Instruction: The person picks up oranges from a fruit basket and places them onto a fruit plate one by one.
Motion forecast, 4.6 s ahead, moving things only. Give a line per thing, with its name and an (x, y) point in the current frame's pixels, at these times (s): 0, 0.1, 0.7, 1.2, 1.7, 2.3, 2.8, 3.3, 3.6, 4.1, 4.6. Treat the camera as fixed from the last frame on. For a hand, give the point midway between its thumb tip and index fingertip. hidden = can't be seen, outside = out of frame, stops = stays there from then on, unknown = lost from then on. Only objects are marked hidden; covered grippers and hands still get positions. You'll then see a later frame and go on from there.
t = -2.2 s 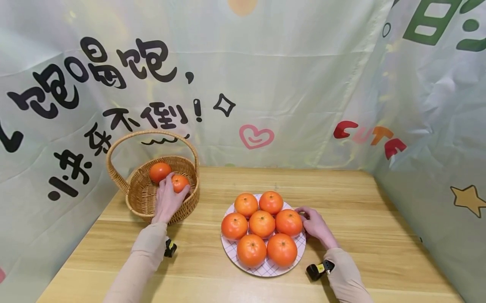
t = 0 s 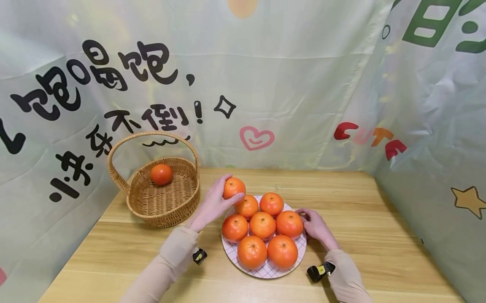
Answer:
orange: (234, 189) (237, 189) (250, 193) (256, 194) (260, 196) stops
left hand: (241, 184) (244, 185) (259, 188) (265, 190) (270, 191) stops

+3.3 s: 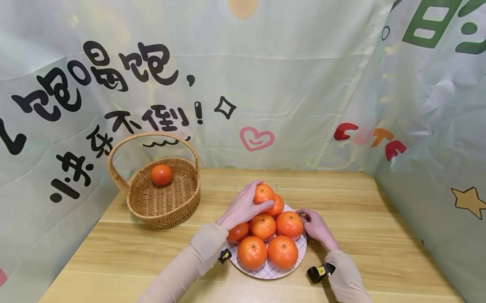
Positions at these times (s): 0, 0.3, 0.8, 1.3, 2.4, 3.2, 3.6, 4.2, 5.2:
orange: (161, 175) (161, 175) (161, 175) (161, 175) (163, 173) (163, 173) (163, 175) (163, 186) (168, 183)
left hand: (272, 191) (273, 192) (272, 193) (270, 192) (171, 172) (171, 174) (171, 176) stops

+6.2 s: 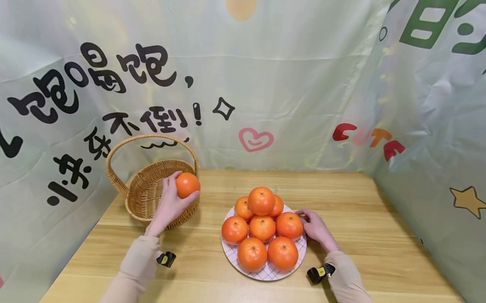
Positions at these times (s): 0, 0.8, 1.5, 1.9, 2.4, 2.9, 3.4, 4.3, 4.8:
orange: (188, 186) (223, 203) (251, 219) (259, 224) (264, 228) (266, 229) stops
left hand: (192, 182) (232, 202) (261, 219) (267, 224) (273, 228) (275, 230) stops

